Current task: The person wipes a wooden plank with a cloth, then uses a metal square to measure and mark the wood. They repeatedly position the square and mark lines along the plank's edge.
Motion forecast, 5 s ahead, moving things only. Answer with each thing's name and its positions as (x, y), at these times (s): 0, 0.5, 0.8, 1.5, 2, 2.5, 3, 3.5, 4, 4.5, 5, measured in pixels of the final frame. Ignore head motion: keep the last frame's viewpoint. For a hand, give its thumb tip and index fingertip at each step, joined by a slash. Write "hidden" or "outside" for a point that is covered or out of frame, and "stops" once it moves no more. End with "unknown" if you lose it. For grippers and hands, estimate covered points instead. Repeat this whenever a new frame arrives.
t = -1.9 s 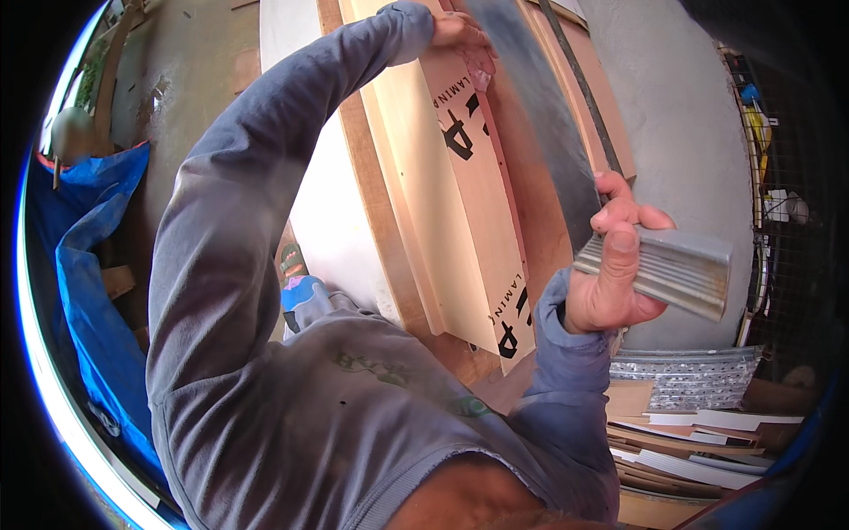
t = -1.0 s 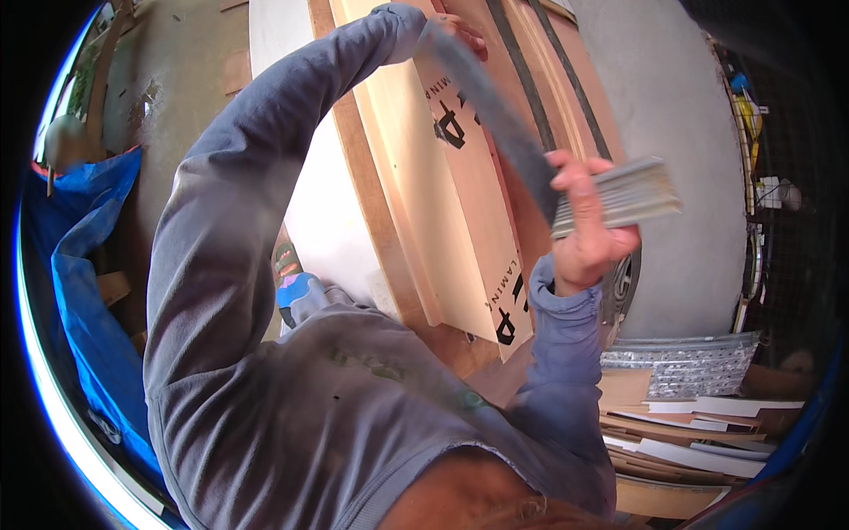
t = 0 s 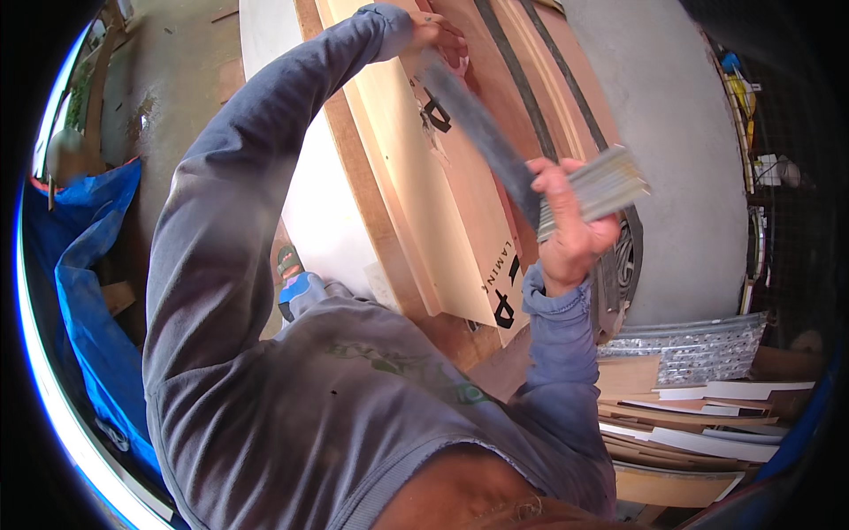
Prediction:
metal try square: (524, 185) (556, 188) (544, 157) (550, 151) (512, 156) (541, 153) (536, 177) (505, 184) (519, 179) (510, 177) (502, 173)
left hand: (444, 45)/(456, 33) (431, 42)/(445, 26) (435, 50)/(443, 38) (439, 45)/(435, 40) (439, 41)/(432, 36) (439, 40)/(435, 35) (439, 47)/(439, 41) (432, 46)/(435, 36) (399, 108)/(456, 88) (398, 116)/(457, 104) (393, 120)/(455, 105)
right hand: (555, 173)/(552, 166) (594, 180)/(601, 160) (584, 155)/(587, 138) (602, 160)/(609, 139) (550, 152)/(549, 142) (589, 167)/(593, 155) (577, 171)/(576, 162) (535, 172)/(538, 162) (550, 164)/(554, 151) (532, 174)/(542, 159) (515, 179)/(523, 167)

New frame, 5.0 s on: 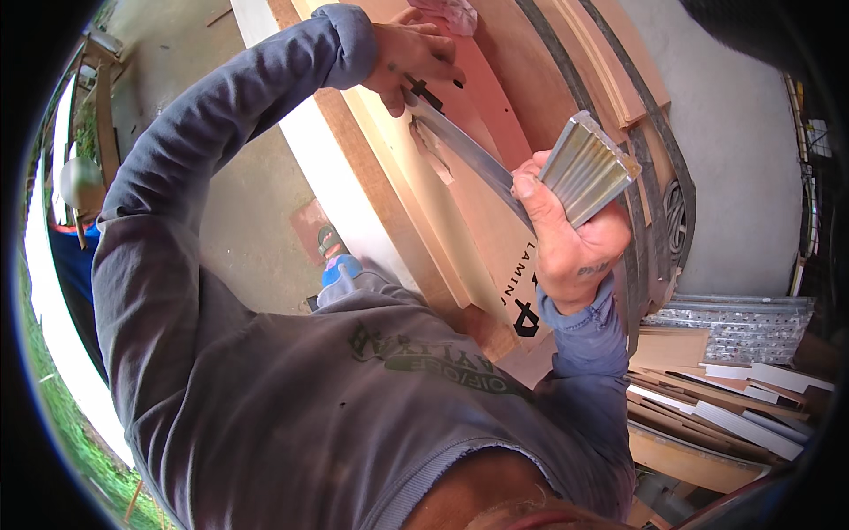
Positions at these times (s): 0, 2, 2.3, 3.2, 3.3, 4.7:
metal try square: (504, 179) (509, 206) (509, 198) (512, 188) (504, 196) (509, 225)
left hand: (386, 108)/(456, 78) (395, 118)/(465, 91) (391, 113)/(462, 90) (403, 110)/(464, 73) (402, 111)/(460, 74) (404, 113)/(467, 91)
right hand: (522, 185)/(532, 167) (534, 203)/(548, 181) (531, 201)/(539, 185) (536, 183)/(550, 162) (531, 196)/(547, 172) (549, 199)/(551, 166)

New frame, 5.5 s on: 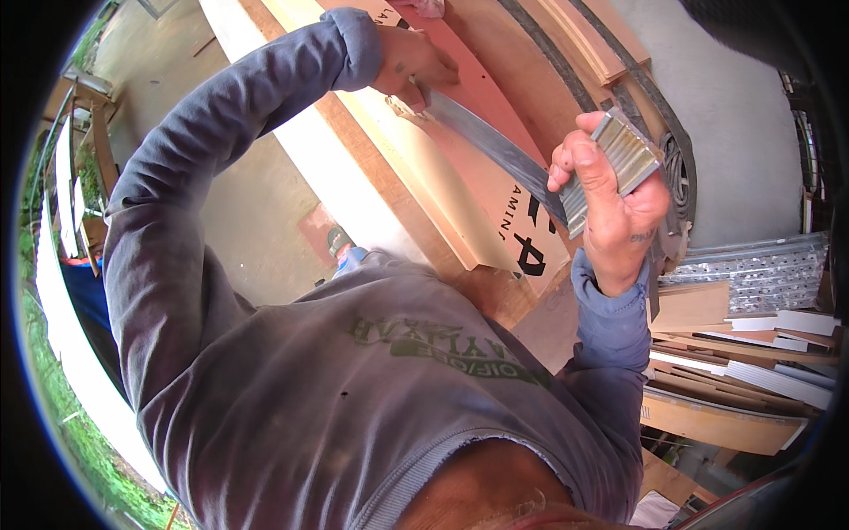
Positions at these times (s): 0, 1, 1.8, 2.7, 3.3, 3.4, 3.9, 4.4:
metal try square: (531, 172) (504, 173) (528, 194) (518, 197) (549, 234) (553, 238) (537, 248) (540, 260)
left hand: (407, 109)/(455, 80) (406, 108)/(457, 79) (406, 108)/(455, 76) (402, 121)/(452, 76) (439, 150)/(496, 122) (440, 156)/(492, 130) (436, 155)/(492, 123) (443, 168)/(491, 127)
right hand: (579, 145)/(574, 121) (539, 158)/(540, 135) (562, 166)/(563, 141) (549, 181)/(546, 158) (589, 217)/(587, 192) (588, 223)/(587, 197) (563, 249)/(560, 228) (565, 271)/(565, 249)

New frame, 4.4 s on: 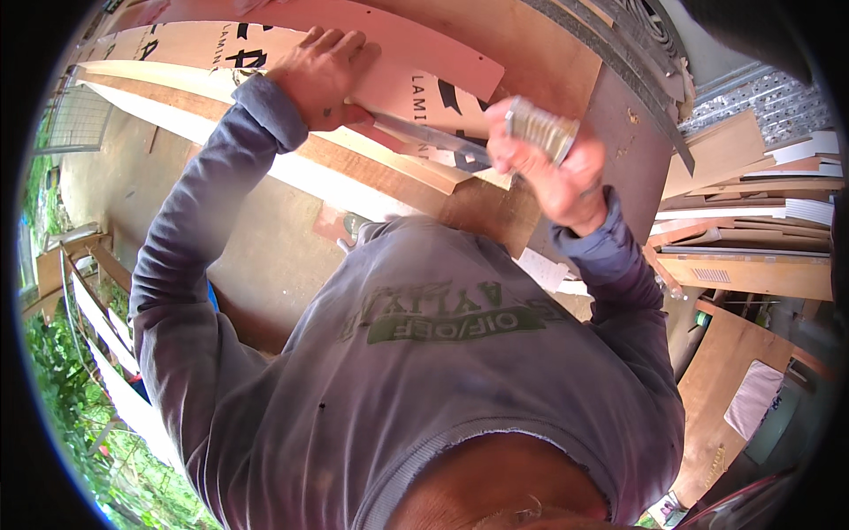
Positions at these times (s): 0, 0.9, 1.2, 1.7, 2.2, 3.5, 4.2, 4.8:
metal try square: (471, 148) (444, 214) (494, 250) (540, 314) (538, 319) (395, 317) stops
left hand: (356, 115)/(373, 50) (364, 149)/(364, 115) (342, 133)/(322, 103) (318, 33)/(271, 55) (277, 38)/(280, 47) (308, 71)/(302, 73) (290, 57)/(299, 62) (302, 59)/(310, 71)
right hand: (507, 146)/(497, 122) (511, 203)/(502, 191) (562, 271)/(558, 256) (596, 346)/(596, 334) (590, 351)/(593, 337) (456, 368)/(461, 349) (442, 368)/(449, 349) (445, 370)/(453, 350)

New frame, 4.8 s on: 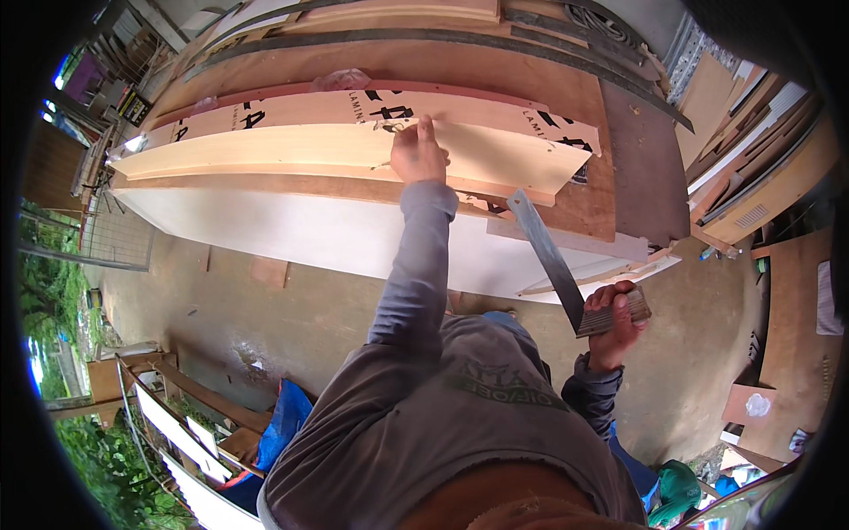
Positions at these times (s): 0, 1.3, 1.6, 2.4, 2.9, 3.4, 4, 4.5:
metal try square: (564, 281) (569, 279) (596, 245) (469, 86) (490, 103) (521, 128) (577, 140) (590, 145)
left hand: (424, 117)/(427, 129) (451, 138)/(455, 145) (435, 207)/(437, 201) (406, 142)/(427, 95) (415, 145)/(421, 95) (430, 145)/(416, 94) (489, 151)/(502, 106) (501, 156)/(492, 103)
right hand: (621, 299)/(618, 285) (627, 299)/(623, 285) (649, 235)/(644, 218) (423, 36)/(433, 43) (471, 67)/(473, 68) (525, 94)/(522, 99) (581, 104)/(575, 111) (599, 118)/(591, 120)

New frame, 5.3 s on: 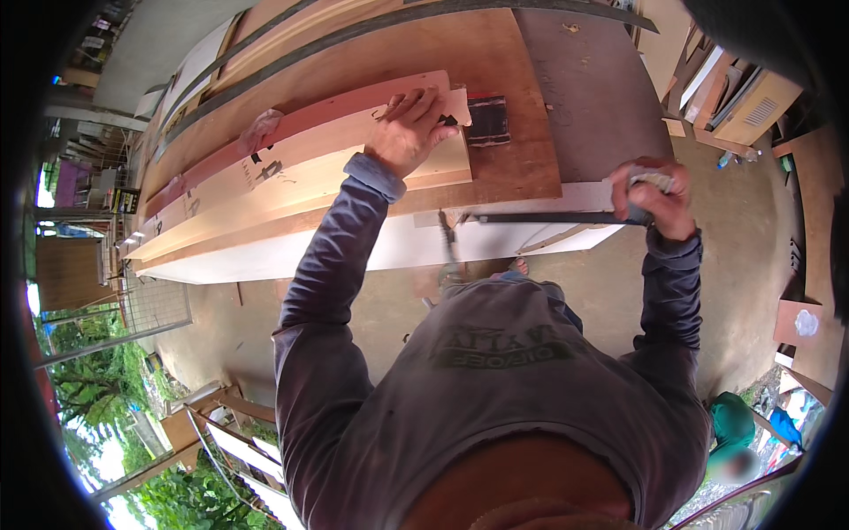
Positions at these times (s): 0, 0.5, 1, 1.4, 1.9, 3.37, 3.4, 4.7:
metal try square: (577, 217) (687, 183) (736, 268) (715, 275) (633, 212) (528, 230) (529, 225) (653, 164)
thin trimmed laminate strip: (447, 236) (525, 179) (588, 179) (626, 180) (621, 187) stops
left hand: (450, 131)/(441, 102) (480, 164)/(490, 140) (543, 169)/(557, 159) (597, 181)/(613, 163) (404, 139)/(388, 109) (514, 211)/(497, 167) (514, 207)/(497, 163) (405, 125)/(407, 110)
right hand: (628, 190)/(615, 179) (751, 175)/(731, 148) (791, 319)/(787, 285) (777, 319)/(772, 287) (710, 214)/(692, 186) (578, 321)/(555, 260) (568, 323)/(564, 253) (688, 164)/(673, 106)

